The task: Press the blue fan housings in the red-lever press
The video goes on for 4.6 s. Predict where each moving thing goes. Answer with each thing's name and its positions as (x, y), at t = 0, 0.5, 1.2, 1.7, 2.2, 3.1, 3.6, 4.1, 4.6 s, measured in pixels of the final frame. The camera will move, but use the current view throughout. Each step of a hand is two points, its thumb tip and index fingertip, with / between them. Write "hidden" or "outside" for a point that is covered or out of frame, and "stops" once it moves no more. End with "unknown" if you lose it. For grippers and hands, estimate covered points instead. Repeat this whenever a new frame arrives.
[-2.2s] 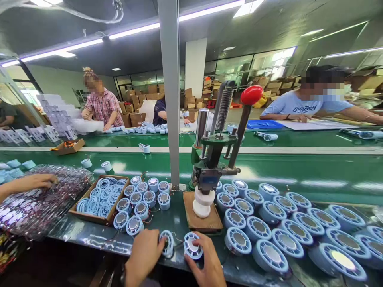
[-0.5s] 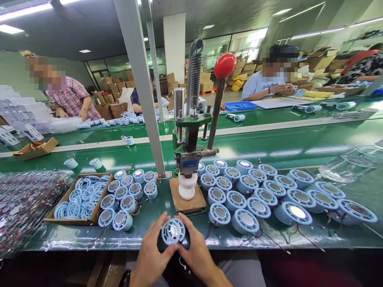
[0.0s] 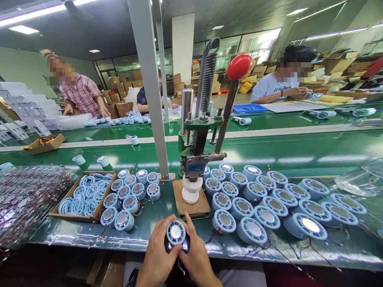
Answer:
red-knobbed press lever: (230, 98) (230, 98) (224, 107) hidden hidden (227, 102) stops
blue fan housing: (176, 234) (176, 232) (191, 195) (191, 195) (191, 195) (192, 214) hidden hidden hidden
blue fan housing: (153, 191) (153, 191) (153, 191) (153, 191) (159, 199) (159, 203) (159, 203) (159, 203) (167, 221)
blue plastic ring cover: hidden hidden hidden hidden hidden (154, 231) (159, 222) (156, 224) (148, 223)
left hand: (174, 245)/(175, 218) (177, 241)/(173, 217) (197, 199)/(192, 181) (157, 201)/(159, 187) (155, 216)/(172, 212) (141, 227)/(146, 223) (159, 229)/(156, 230) (156, 230)/(154, 213) (151, 226)/(142, 211)
right hand: (182, 245)/(185, 214) (196, 237)/(183, 209) (242, 35)/(222, 63) unknown

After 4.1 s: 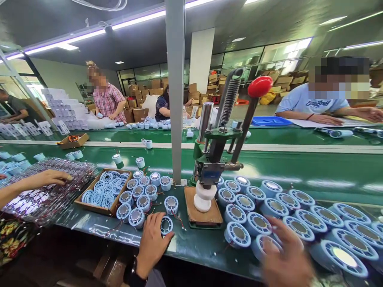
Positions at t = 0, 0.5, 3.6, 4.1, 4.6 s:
blue fan housing: (171, 205) (178, 224) hidden hidden (205, 201)
left hand: (166, 231)/(165, 215) (162, 226)/(154, 211) unknown
right hand: (237, 231)/(236, 212) (176, 231)/(177, 207) unknown

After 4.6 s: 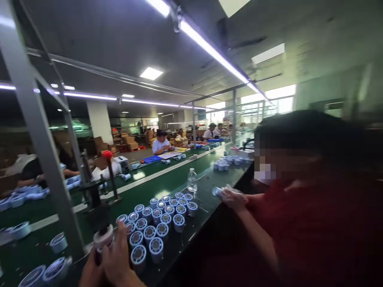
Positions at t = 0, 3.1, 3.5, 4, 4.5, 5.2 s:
left hand: (111, 241)/(108, 233) outside outside unknown

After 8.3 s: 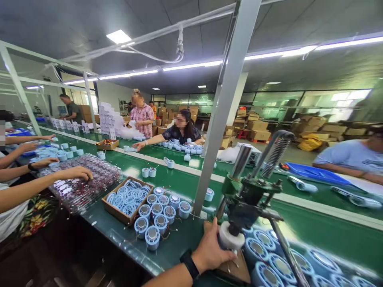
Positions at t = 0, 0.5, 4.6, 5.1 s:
blue fan housing: (209, 195) (209, 195) hidden (206, 280)
left hand: (240, 266)/(220, 218) (234, 258)/(222, 218) (191, 269)/(194, 250) (185, 267)/(193, 241)

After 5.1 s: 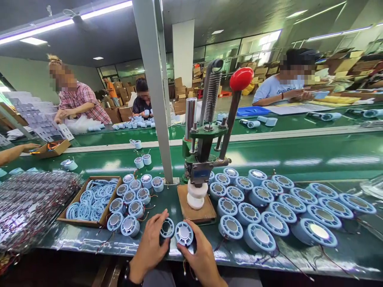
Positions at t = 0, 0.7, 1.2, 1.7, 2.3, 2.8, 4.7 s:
red-knobbed press lever: (234, 108) (234, 108) (234, 108) (234, 108) (241, 119) (246, 127) (232, 111)
blue fan housing: (184, 234) (185, 234) (184, 232) (181, 198) (195, 200) (196, 201) (364, 255)
blue plastic ring cover: (167, 228) (185, 233) (184, 231) (180, 197) hidden hidden hidden
left hand: (165, 236)/(167, 211) (183, 247)/(186, 216) (186, 245)/(181, 219) (190, 211)/(183, 191) (203, 209)/(190, 181) (173, 192)/(172, 178) (136, 230)/(142, 229)
right hand: (184, 240)/(185, 222) (190, 243)/(187, 222) (190, 243)/(182, 222) (234, 68)/(225, 62) unknown

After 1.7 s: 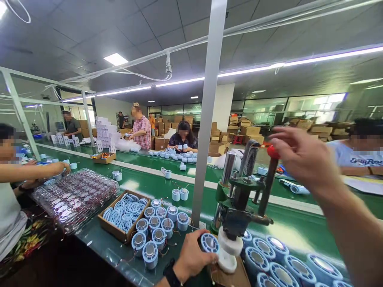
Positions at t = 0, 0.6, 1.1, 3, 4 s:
red-knobbed press lever: (270, 175) (281, 184) (289, 190) (275, 172) (275, 172)
blue fan housing: (209, 245) (225, 256) (226, 258) outside outside
blue fan housing: (184, 194) (184, 194) (184, 194) (184, 194) (213, 284)
blue plastic ring cover: hidden hidden hidden (173, 262) (187, 273)
left hand: (219, 265)/(212, 238) (236, 272)/(221, 229) (199, 234)/(201, 218) (160, 256)/(165, 258) (187, 283)/(185, 249)

